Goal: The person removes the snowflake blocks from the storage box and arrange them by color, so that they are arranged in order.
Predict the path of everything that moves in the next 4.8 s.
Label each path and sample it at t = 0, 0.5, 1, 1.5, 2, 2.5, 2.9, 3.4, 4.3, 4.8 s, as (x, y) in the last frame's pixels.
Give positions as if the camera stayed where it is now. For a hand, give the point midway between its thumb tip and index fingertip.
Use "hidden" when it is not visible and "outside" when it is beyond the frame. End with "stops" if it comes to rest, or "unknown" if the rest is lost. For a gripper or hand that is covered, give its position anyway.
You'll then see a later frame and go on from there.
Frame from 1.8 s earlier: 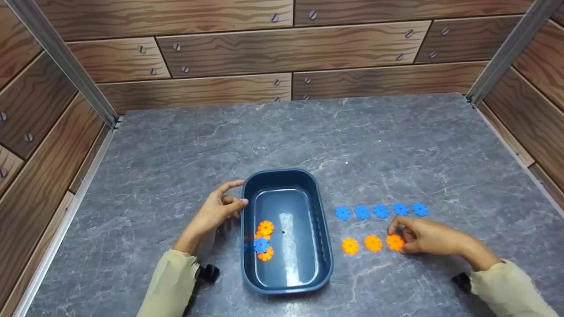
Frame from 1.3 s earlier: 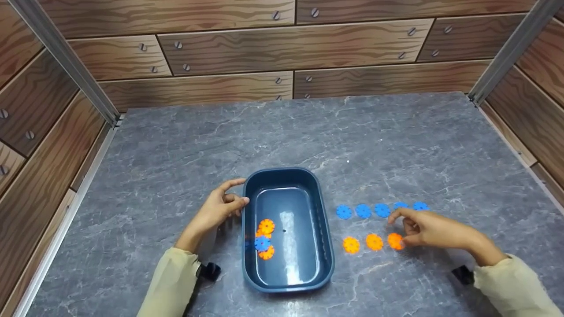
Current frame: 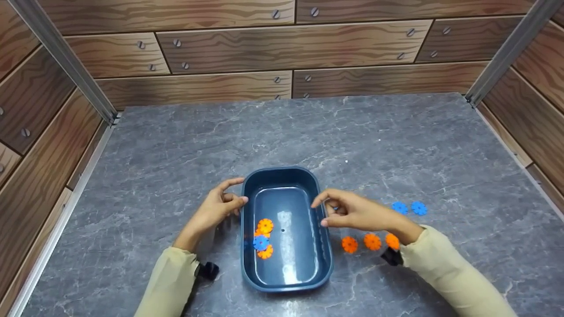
orange snowflake block: (265, 225) (265, 225) (265, 225) (265, 225) (265, 225) (265, 225) (266, 226) (267, 227) (273, 224) (298, 212)
right hand: (324, 218) (299, 222) (286, 227) (279, 227) (276, 228) (276, 228) (277, 228) (277, 229) (282, 226) (306, 215)

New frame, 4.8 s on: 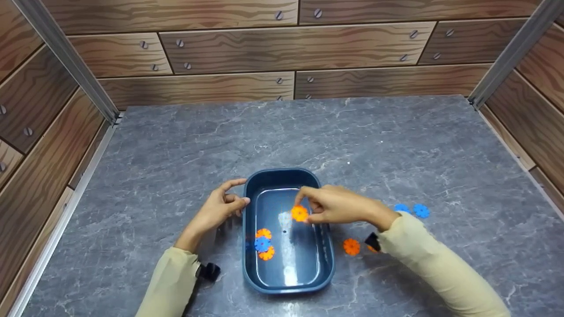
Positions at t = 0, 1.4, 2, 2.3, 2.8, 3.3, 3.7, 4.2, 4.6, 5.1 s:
orange snowflake block: (300, 213) (390, 224) (410, 235) (416, 238) (420, 242) stops
right hand: (308, 217) (394, 228) (412, 238) (418, 241) (422, 244) (421, 243) (415, 228) (399, 219) (366, 217) (312, 223)

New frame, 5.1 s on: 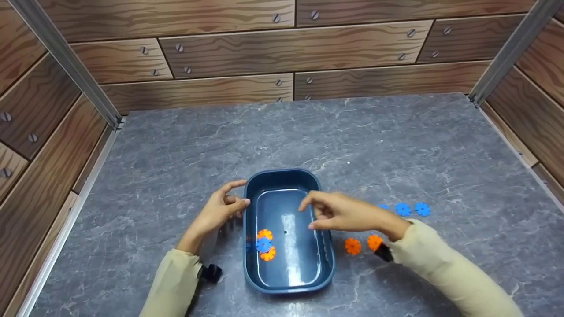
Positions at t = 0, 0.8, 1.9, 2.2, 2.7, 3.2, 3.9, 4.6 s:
blue snowflake block: (264, 245) (264, 245) (264, 246) (264, 246) (265, 246) (264, 246) (274, 229) (312, 205)
right hand: (312, 223) (275, 241) (273, 248) (274, 248) (275, 248) (274, 247) (282, 232) (318, 210)

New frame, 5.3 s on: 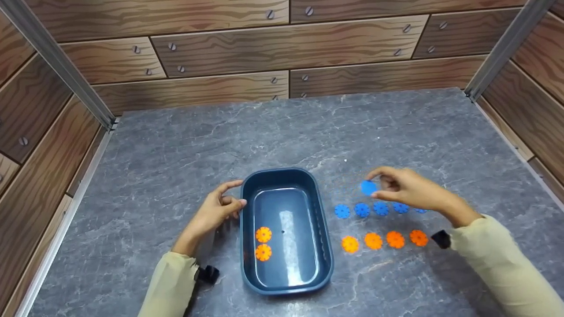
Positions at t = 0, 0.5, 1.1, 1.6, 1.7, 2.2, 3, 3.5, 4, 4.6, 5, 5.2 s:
blue snowflake block: (368, 188) (406, 192) (428, 195) (435, 200) (436, 201) (438, 205) stops
right hand: (373, 193) (408, 196) (431, 198) (438, 202) (439, 203) (440, 207) (441, 208) (442, 194) (428, 181) (381, 185) (357, 188) (346, 190)

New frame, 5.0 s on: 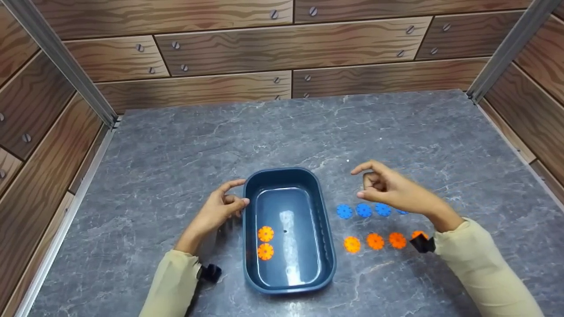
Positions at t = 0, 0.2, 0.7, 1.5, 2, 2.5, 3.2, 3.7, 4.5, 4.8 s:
orange snowflake block: (265, 234) (265, 234) (265, 234) (265, 234) (265, 234) (265, 234) (266, 234) (267, 235) (268, 225) (274, 218)
right hand: (360, 188) (349, 190) (314, 201) (284, 219) (276, 229) (275, 235) (275, 236) (276, 237) (276, 227) (282, 221)

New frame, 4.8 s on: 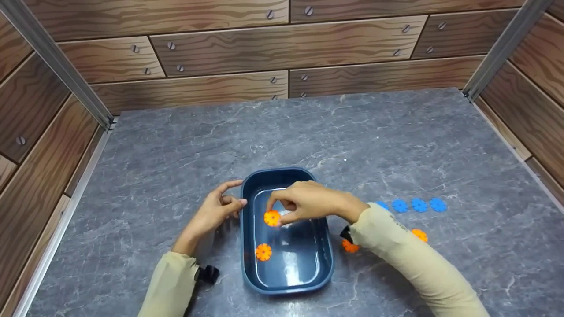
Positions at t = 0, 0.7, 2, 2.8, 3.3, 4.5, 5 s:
orange snowflake block: (272, 218) (318, 206) (418, 208) (442, 223) (441, 231) (438, 233) (437, 234)
right hand: (280, 221) (324, 210) (421, 212) (443, 226) (442, 234) (438, 236) (437, 235)

